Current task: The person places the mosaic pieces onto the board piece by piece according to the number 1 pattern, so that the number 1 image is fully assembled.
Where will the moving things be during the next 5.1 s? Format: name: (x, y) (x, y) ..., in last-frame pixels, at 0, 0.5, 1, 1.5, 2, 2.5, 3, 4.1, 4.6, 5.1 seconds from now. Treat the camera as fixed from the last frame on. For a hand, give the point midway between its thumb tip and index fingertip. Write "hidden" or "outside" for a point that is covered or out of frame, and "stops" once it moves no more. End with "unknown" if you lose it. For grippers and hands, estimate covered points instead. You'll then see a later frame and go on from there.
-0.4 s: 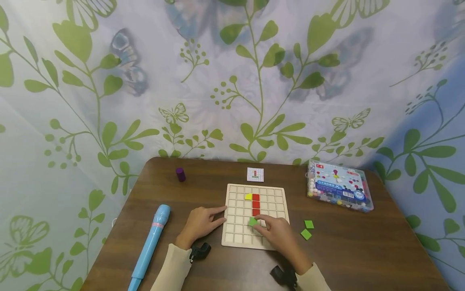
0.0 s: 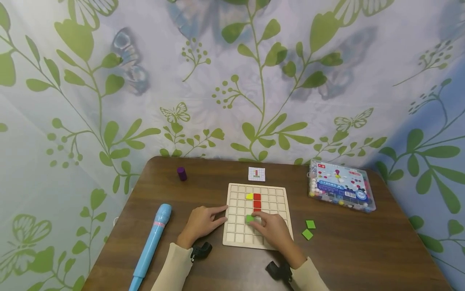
right hand: (253, 220) (252, 221) (252, 221) (252, 221) (258, 220) (289, 222) (313, 235) stops

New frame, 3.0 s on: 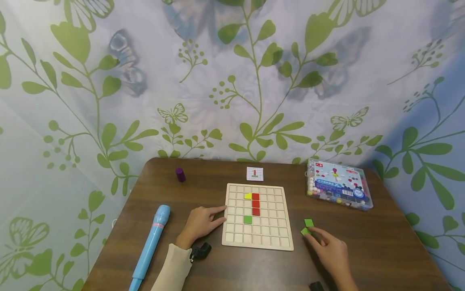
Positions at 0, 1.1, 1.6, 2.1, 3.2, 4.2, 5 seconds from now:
green square mosaic tile: (305, 232) (306, 233) (307, 232) (306, 231) (284, 222) (256, 220) (256, 219)
right hand: (311, 233) (310, 235) (312, 234) (311, 233) (288, 224) (261, 222) (260, 221)

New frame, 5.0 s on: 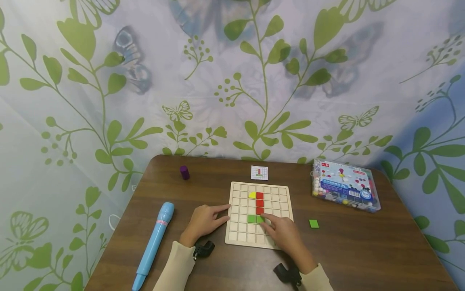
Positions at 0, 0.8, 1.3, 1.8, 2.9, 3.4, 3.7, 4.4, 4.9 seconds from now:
green square mosaic tile: (314, 224) (314, 224) (314, 224) (315, 224) (314, 223) (313, 223) (313, 223) (305, 222) (287, 220)
right hand: (264, 220) (265, 221) (281, 219) (312, 221) (319, 226) (318, 225) (319, 225) (310, 224) (291, 223)

